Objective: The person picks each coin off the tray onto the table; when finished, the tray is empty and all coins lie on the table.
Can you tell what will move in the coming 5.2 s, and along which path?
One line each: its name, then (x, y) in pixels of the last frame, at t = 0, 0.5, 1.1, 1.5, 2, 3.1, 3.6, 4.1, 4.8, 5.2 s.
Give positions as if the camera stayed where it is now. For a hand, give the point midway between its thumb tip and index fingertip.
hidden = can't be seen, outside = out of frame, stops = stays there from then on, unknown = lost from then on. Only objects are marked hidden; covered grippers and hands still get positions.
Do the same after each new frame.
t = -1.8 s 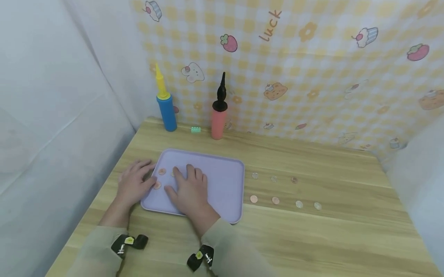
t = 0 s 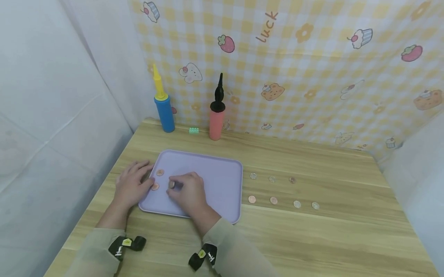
silver coin: (171, 185) (171, 182) (169, 187) (181, 186) (196, 188) (274, 177) (315, 179) (313, 180) hidden hidden
right hand: (165, 185) (165, 182) (163, 188) (173, 188) (190, 190) (271, 178) (312, 177) stops

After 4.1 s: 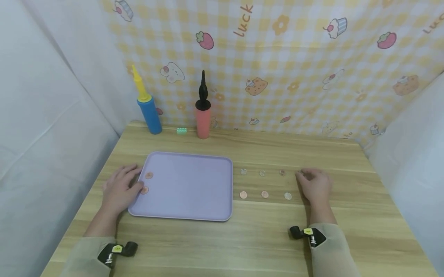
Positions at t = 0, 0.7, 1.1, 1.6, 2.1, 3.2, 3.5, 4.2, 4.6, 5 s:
copper coin: (145, 190) (145, 190) (145, 190) (145, 190) (145, 190) (145, 190) (145, 190) (145, 190) (144, 190) (152, 196)
right hand: (299, 173) (299, 173) (300, 172) (293, 168) (243, 174) (172, 194) (158, 194) (147, 195) (142, 196) (149, 199)

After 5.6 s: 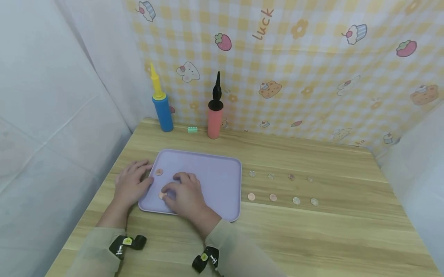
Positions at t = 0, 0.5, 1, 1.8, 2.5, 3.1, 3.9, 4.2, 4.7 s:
copper coin: (162, 195) (163, 198) (158, 201) (165, 192) (172, 194) (196, 194) (242, 192) (256, 191) (283, 193)
right hand: (159, 196) (160, 200) (153, 204) (157, 193) (165, 196) (190, 195) (236, 193) (250, 194) (277, 195)

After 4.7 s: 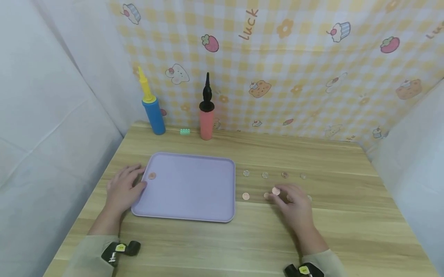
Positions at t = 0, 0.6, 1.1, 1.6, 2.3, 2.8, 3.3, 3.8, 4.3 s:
copper coin: (276, 191) (308, 194) (328, 201) (328, 199) hidden hidden hidden (332, 200) (332, 200)
right hand: (270, 194) (305, 196) (325, 201) (329, 200) (329, 199) (331, 199) (328, 192) (281, 183) (239, 176)

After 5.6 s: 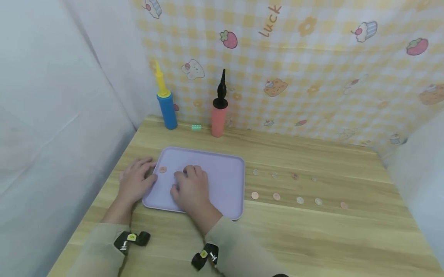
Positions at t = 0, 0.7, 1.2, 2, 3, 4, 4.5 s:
copper coin: (163, 169) hidden hidden (163, 180) (175, 182) (245, 175) (322, 167)
right hand: (172, 181) (156, 176) (160, 179) (156, 178) (168, 183) (243, 174) (317, 165)

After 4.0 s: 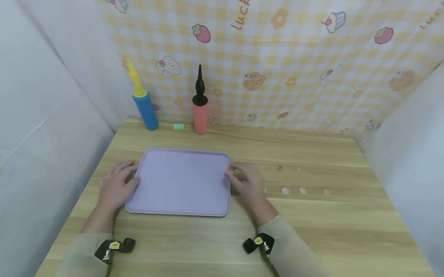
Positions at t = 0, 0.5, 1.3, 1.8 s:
copper coin: (228, 172) (303, 158) (315, 171) hidden
right hand: (226, 171) (299, 156) (318, 170) (318, 169)

